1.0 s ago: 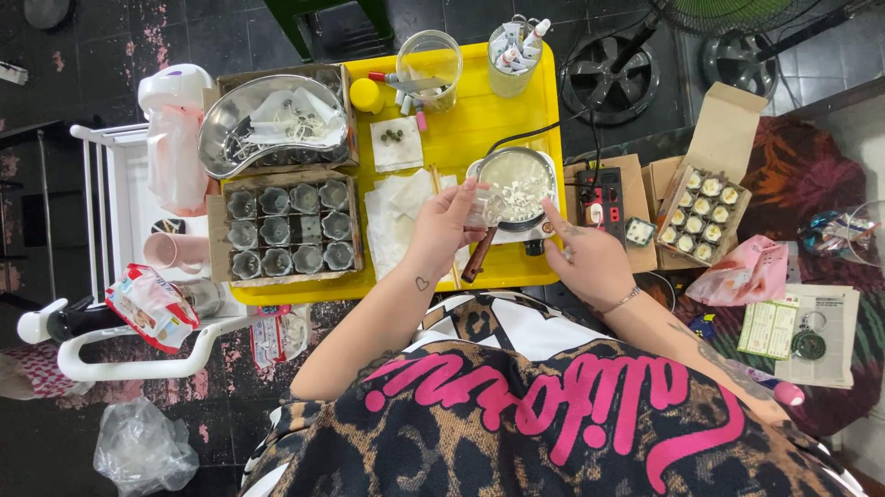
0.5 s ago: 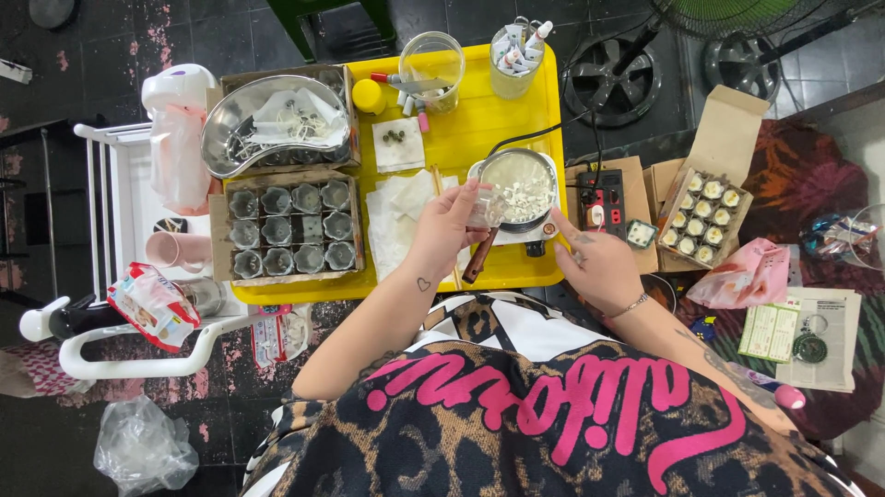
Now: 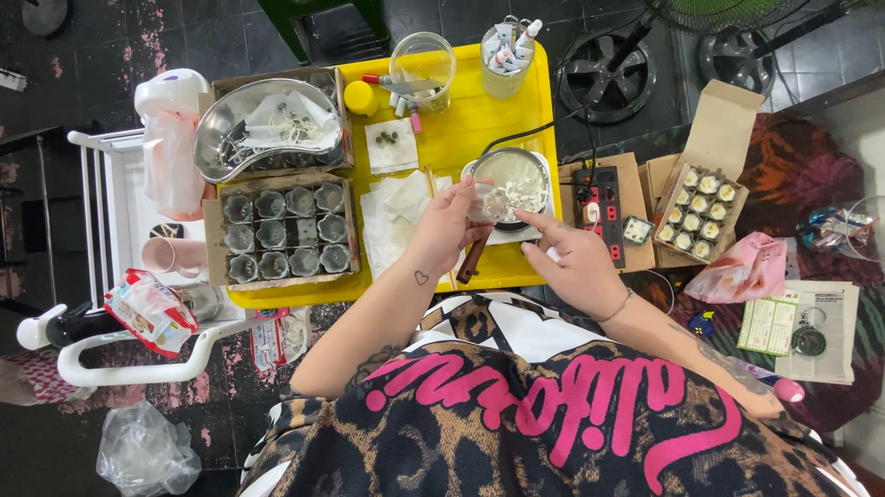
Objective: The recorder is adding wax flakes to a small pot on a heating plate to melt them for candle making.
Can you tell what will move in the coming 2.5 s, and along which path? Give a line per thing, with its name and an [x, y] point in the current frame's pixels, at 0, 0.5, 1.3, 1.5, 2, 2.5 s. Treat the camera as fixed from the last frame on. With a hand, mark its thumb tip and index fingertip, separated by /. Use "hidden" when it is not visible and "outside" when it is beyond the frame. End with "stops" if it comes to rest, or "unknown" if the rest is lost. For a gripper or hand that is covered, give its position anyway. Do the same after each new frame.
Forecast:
crumpled white tissue: [553, 254] [540, 251] hidden hidden hidden [588, 258]
right hand: [526, 250]/[517, 216] [511, 250]/[502, 206] [514, 246]/[506, 207] [516, 243]/[506, 218] [541, 224]/[524, 201] [578, 218]/[543, 213]

